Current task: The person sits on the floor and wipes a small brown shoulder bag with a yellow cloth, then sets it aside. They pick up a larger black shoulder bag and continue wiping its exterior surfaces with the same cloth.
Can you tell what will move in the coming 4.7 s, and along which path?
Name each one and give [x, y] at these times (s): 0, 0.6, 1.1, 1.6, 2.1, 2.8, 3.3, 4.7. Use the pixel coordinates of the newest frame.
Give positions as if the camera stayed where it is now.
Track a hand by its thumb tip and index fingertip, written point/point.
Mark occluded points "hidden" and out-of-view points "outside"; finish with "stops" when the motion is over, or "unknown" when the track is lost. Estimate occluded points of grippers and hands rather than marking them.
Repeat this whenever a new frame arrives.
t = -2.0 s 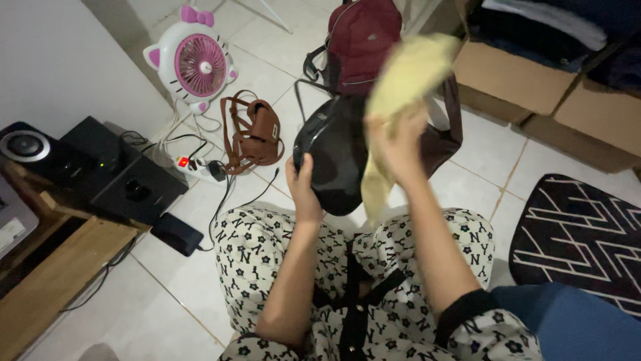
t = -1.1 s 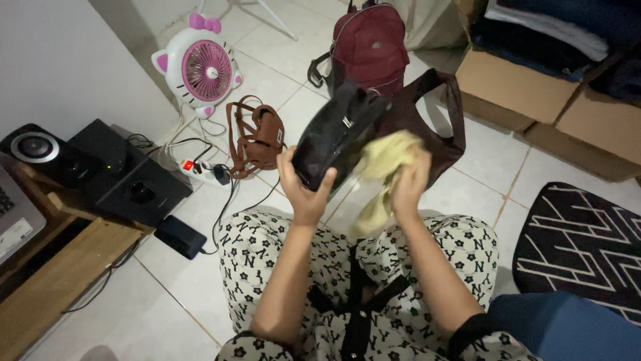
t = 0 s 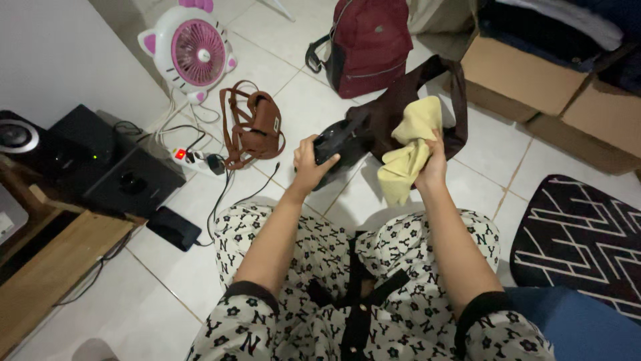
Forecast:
yellow cloth: [411, 148] [389, 159] [381, 140] [381, 140] [381, 140] [381, 140] [381, 140] [410, 139]
left hand: [338, 159]/[318, 138] [338, 163]/[322, 141] [332, 157]/[323, 151] [332, 168]/[325, 154] [334, 162]/[329, 147] [339, 162]/[329, 150] [339, 170]/[331, 154] [313, 143]/[311, 143]
right hand: [431, 142]/[431, 126] [391, 147]/[420, 135] [358, 152]/[364, 150] [338, 159]/[343, 157] [362, 153]/[364, 154] [369, 147]/[369, 149] [345, 163]/[348, 163] [431, 112]/[420, 102]

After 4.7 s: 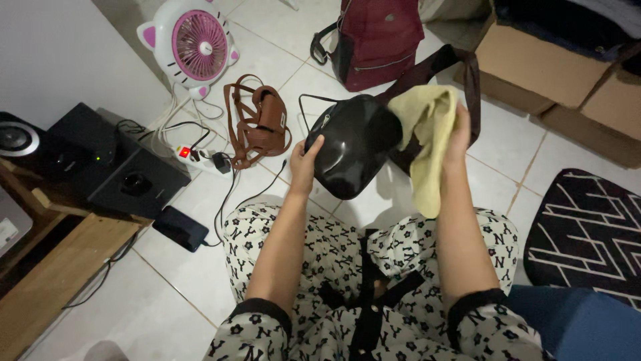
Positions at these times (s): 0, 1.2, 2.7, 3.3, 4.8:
glossy black shoulder bag: [353, 142] [345, 133] [345, 128] [340, 147] [353, 135]
yellow cloth: [427, 138] [407, 145] [333, 182] [378, 105] [391, 167]
left hand: [320, 139]/[317, 139] [309, 136]/[306, 135] [307, 136]/[316, 137] [300, 137]/[310, 134] [334, 142]/[329, 134]
right hand: [445, 105]/[433, 95] [427, 118]/[446, 108] [339, 197]/[342, 181] [375, 131]/[388, 103] [392, 170]/[385, 160]

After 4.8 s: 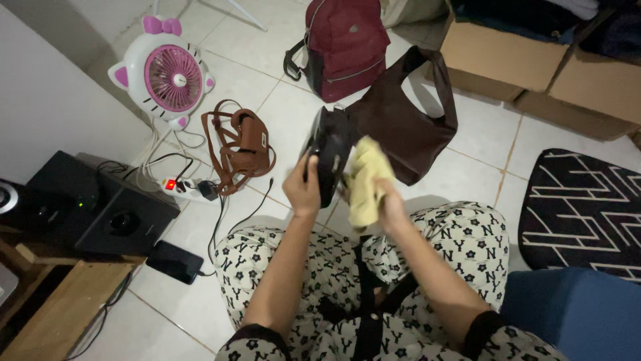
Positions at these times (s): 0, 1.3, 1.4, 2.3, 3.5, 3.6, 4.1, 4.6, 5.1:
glossy black shoulder bag: [330, 152] [377, 127] [367, 125] [344, 113] [416, 87] [425, 81] [454, 97] [457, 74] [432, 77]
yellow cloth: [367, 180] [438, 112] [458, 124] [336, 146] [396, 155] [399, 155] [405, 183] [417, 163] [439, 168]
left hand: [313, 162]/[307, 154] [352, 125]/[351, 115] [350, 125]/[337, 116] [315, 126]/[315, 126] [373, 97]/[356, 87] [379, 97]/[372, 84] [390, 90]/[384, 80] [394, 86]/[405, 69] [379, 86]/[375, 78]
right hand: [373, 181]/[366, 172] [451, 112]/[429, 108] [495, 112]/[476, 103] [340, 171]/[331, 150] [400, 184]/[394, 161] [403, 187]/[398, 163] [399, 217]/[397, 191] [406, 196]/[407, 167] [455, 165]/[444, 145]

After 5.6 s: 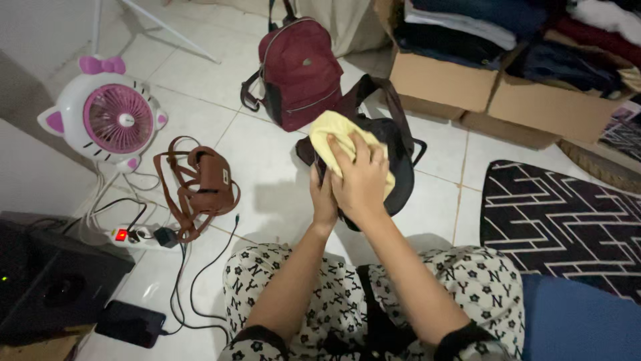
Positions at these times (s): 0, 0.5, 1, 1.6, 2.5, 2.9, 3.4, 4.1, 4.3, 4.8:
glossy black shoulder bag: [381, 160] [344, 150] [365, 165] [348, 173] [344, 177] [344, 169] [350, 170] [333, 151] [331, 157] [327, 167]
yellow cloth: [339, 140] [343, 214] [336, 155] [387, 138] [363, 143] [377, 174] [341, 146] [345, 222] [394, 199] [358, 168]
left hand: [331, 168]/[328, 153] [306, 164]/[307, 153] [323, 171]/[318, 152] [314, 171]/[313, 153] [309, 167]/[315, 153] [308, 166]/[313, 157] [302, 167]/[320, 152] [284, 165]/[295, 155] [279, 164]/[289, 152] [282, 168]/[298, 153]
right hand: [335, 170]/[329, 136] [359, 241]/[344, 221] [347, 186]/[330, 159] [389, 152]/[396, 122] [373, 172]/[368, 137] [370, 199]/[381, 166] [338, 183]/[341, 150] [357, 237]/[345, 218] [400, 198]/[403, 187] [353, 197]/[358, 165]

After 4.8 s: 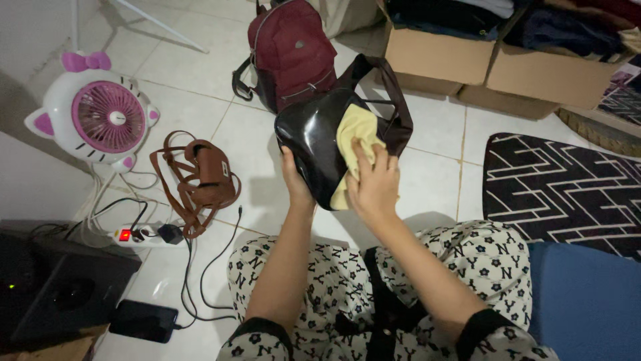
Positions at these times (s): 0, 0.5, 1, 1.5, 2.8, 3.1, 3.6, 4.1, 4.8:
glossy black shoulder bag: [325, 145] [344, 138] [359, 164] [353, 135] [336, 130] [346, 138] [345, 172] [338, 133] [331, 150]
yellow cloth: [357, 142] [336, 200] [338, 121] [315, 158] [318, 173] [335, 207] [347, 128] [320, 194] [363, 130]
left hand: [280, 147]/[296, 133] [293, 141]/[303, 134] [304, 149]/[323, 134] [312, 153]/[317, 135] [299, 151]/[301, 141] [310, 147]/[307, 137] [311, 153]/[312, 136] [305, 146]/[304, 136] [298, 147]/[319, 133]
right hand: [353, 173]/[356, 140] [352, 213]/[343, 197] [336, 148]/[349, 123] [315, 190]/[323, 173] [322, 190]/[324, 170] [347, 207]/[350, 189] [346, 139]/[365, 112] [329, 206]/[330, 188] [356, 145]/[391, 107]

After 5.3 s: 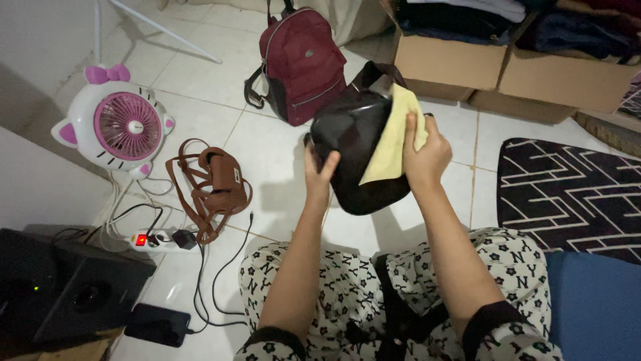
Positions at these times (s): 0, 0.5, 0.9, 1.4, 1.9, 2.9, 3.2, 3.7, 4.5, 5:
glossy black shoulder bag: [358, 150] [349, 140] [356, 157] [356, 150] [341, 157] [326, 148] [345, 141] [348, 147] [357, 151] [350, 152]
yellow cloth: [395, 135] [451, 121] [391, 114] [468, 107] [367, 142] [373, 142] [442, 169] [387, 137] [519, 120] [385, 102]
left hand: [336, 154]/[321, 136] [349, 154]/[308, 135] [365, 172]/[317, 149] [360, 168]/[320, 143] [356, 170]/[317, 150] [342, 168]/[313, 154] [352, 167]/[353, 163] [363, 185]/[368, 189] [359, 168]/[309, 142] [354, 171]/[304, 144]
right hand: [408, 116]/[418, 124] [469, 116]/[462, 106] [381, 134]/[402, 127] [487, 108]/[476, 96] [374, 163]/[380, 139] [372, 170]/[380, 139] [446, 157]/[453, 149] [381, 170]/[388, 141] [543, 142]/[534, 125] [395, 118]/[400, 105]

